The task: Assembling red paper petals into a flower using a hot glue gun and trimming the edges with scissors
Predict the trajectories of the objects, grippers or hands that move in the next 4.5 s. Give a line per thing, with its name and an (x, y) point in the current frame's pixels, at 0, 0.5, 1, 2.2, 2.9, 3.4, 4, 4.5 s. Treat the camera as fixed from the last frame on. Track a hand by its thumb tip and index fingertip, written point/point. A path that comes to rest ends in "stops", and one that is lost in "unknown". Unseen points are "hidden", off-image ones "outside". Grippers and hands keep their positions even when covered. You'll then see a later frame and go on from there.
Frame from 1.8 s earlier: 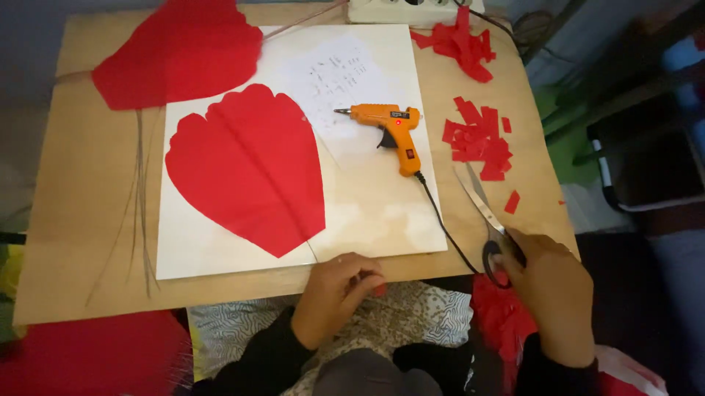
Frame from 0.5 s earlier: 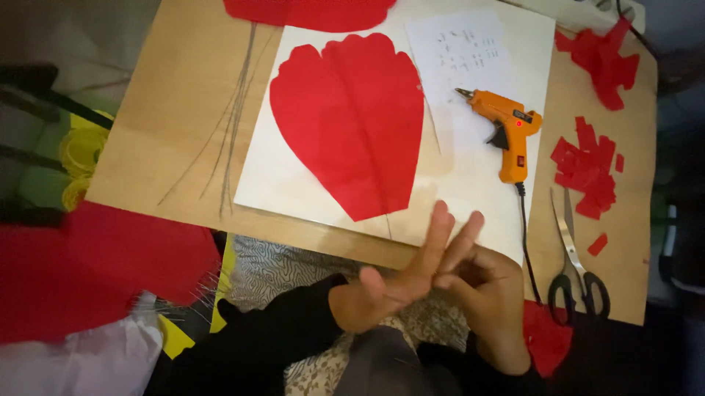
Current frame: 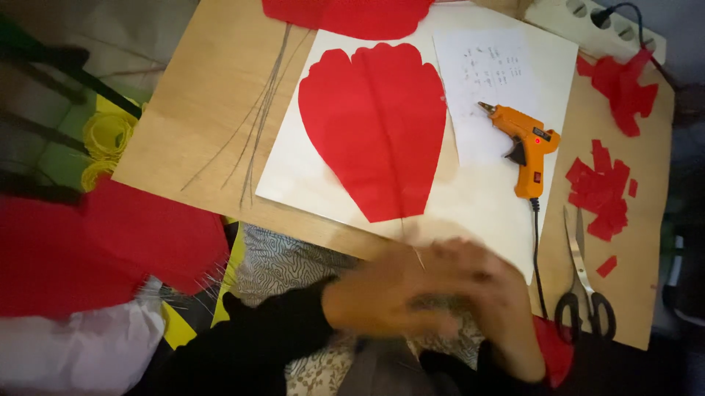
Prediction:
red paper petal: (374, 130) (364, 130) (352, 131) (370, 138) (376, 148) (378, 155) (382, 154) (384, 160)
handwritten paper note: (486, 88) (495, 86) (508, 77) stops
left hand: (433, 309)/(484, 275) (384, 170)/(363, 117) (372, 174)/(344, 121) (376, 182)/(381, 134) (386, 188)/(367, 121) (396, 203)/(374, 126) (396, 209)/(389, 134) (396, 216)/(395, 141)
right hand: (456, 266)/(439, 256) (425, 172)/(457, 140) (426, 164)/(460, 134) (418, 201)/(442, 173) (414, 218)/(413, 195) (389, 127)/(405, 86) (419, 126)/(416, 99) (426, 124)/(427, 123)

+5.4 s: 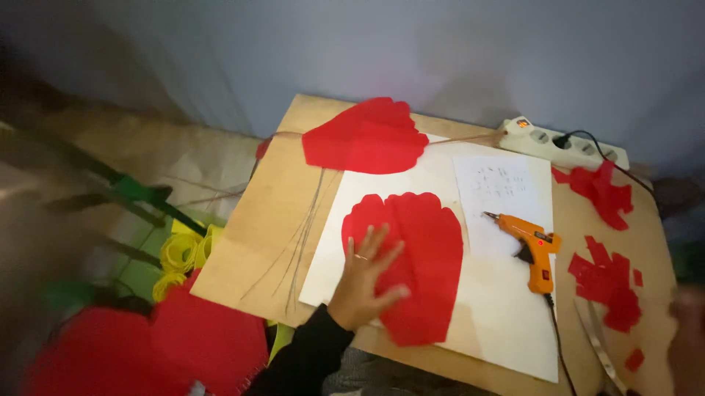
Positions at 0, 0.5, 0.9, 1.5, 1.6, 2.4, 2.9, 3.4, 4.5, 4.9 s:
thin floral wire: (293, 240) (292, 243) hidden hidden hidden (433, 300) (442, 286) (464, 259) (449, 257) (445, 256)
left hand: (406, 289)/(401, 242) (275, 264)/(272, 264) (257, 277)/(259, 269) (356, 306)/(363, 306) (388, 311)/(392, 315) (411, 330)/(413, 336) (406, 322)/(412, 336) (415, 334)/(420, 348) (411, 344)/(415, 363) (411, 348)/(411, 366)
right hand: (667, 295)/(656, 304) (620, 314)/(618, 317) (635, 331)/(635, 330) (436, 318)/(425, 298) (415, 313)/(407, 293) (423, 296)/(432, 298) (428, 295)/(431, 292) (452, 273)/(453, 270) (467, 213)/(465, 212) (464, 197)/(465, 198)

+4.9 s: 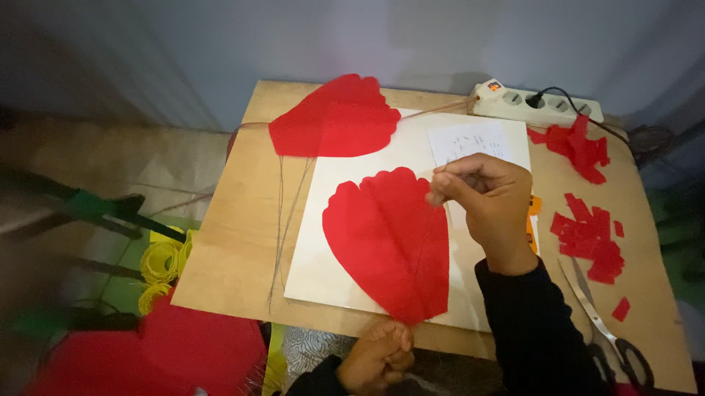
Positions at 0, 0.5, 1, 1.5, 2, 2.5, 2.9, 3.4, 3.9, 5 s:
red paper petal: (389, 242) (389, 242) (389, 242) (389, 247) (373, 240) (374, 241) (385, 228) stops
thin floral wire: (425, 236) (433, 244) (433, 226) (419, 256) (468, 306) (439, 255) (431, 238) (424, 233) (428, 225) (430, 227)
left hand: (403, 331)/(405, 348) (401, 337)/(414, 351) (395, 323)/(410, 330) (402, 298)/(391, 257) (388, 300)/(367, 243) (393, 237)/(390, 205) (396, 204)/(397, 174) (393, 186)/(396, 176) (423, 174)/(425, 169) (427, 149)/(428, 144)
right hand: (435, 174)/(436, 176) (462, 183)/(459, 157) (394, 297)/(388, 288) (442, 252)/(435, 274) (475, 287)/(457, 290) (441, 278)/(439, 243) (431, 278)/(426, 251) (435, 284)/(429, 253) (432, 296)/(425, 279) (431, 288)/(429, 280)

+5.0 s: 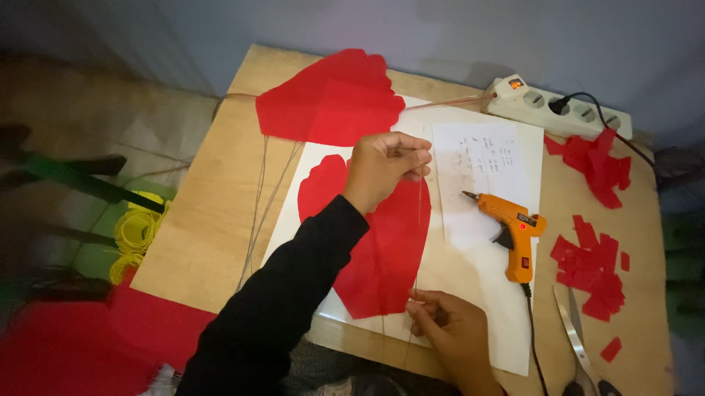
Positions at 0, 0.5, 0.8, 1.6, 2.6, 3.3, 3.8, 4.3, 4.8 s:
thin floral wire: (419, 242) (418, 245) (420, 241) (412, 253) (404, 249) (403, 261) stops
left hand: (427, 155)/(429, 148) (426, 145)/(426, 140) (410, 141)/(410, 120) (395, 203)/(400, 193) (409, 233)/(404, 206) (409, 238)/(406, 203) stops
right hand: (411, 306)/(411, 295) (410, 304)/(411, 294) (413, 305)/(423, 267) (409, 313)/(413, 274) (397, 314)/(398, 284) outside (491, 300)/(490, 276) (596, 170)/(620, 165) (597, 163)/(616, 165)

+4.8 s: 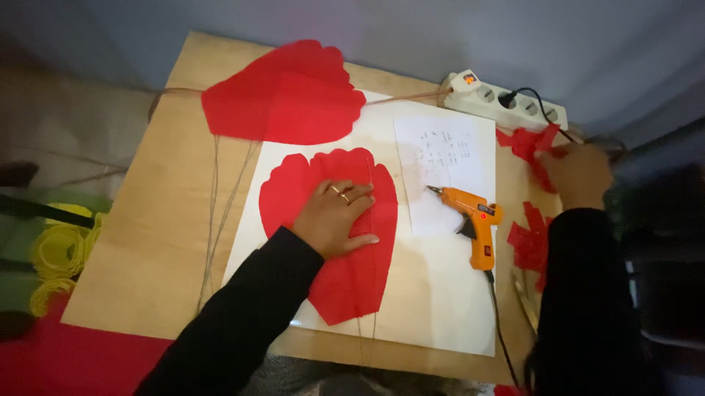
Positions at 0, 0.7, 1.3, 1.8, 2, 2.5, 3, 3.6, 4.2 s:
long red paper strip: hidden hidden hidden hidden hidden hidden (624, 148) (464, 249) (417, 301)
short red paper strip: hidden hidden hidden hidden hidden hidden (638, 168) (471, 271) (448, 320)
bunch of red paper scraps: (534, 148) (641, 140) (603, 158) (540, 155) stops
right hand: (539, 154)/(554, 154) (658, 133)/(673, 124) (613, 159)/(616, 164) (569, 172)/(569, 173) (560, 179)/(555, 183) (562, 179)/(559, 183) (638, 145)/(633, 149) (493, 294)/(486, 294) (473, 242)/(489, 236)

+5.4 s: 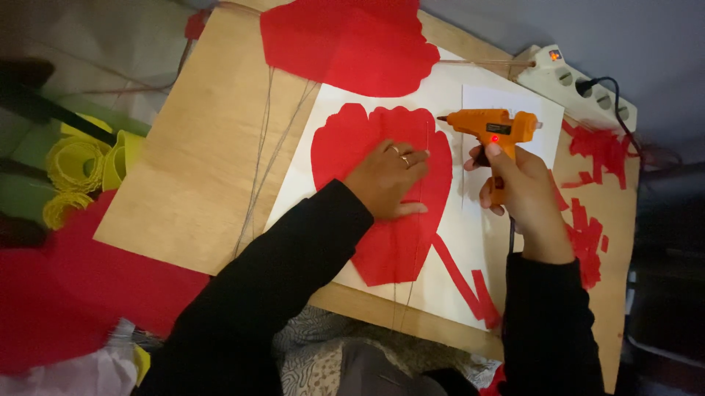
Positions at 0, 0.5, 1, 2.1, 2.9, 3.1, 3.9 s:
orange hot glue gun: (493, 132) (485, 132) (480, 131) (488, 142) (525, 167) stops
long red paper strip: (457, 275) (457, 275) (457, 275) (457, 275) (457, 275) (457, 275) (445, 181)
right hand: (490, 141)/(477, 156) (485, 138)/(470, 160) (481, 134)/(462, 157) (491, 147)/(470, 165) (533, 182)/(543, 189) (464, 236)/(447, 223) (451, 179)/(451, 165)

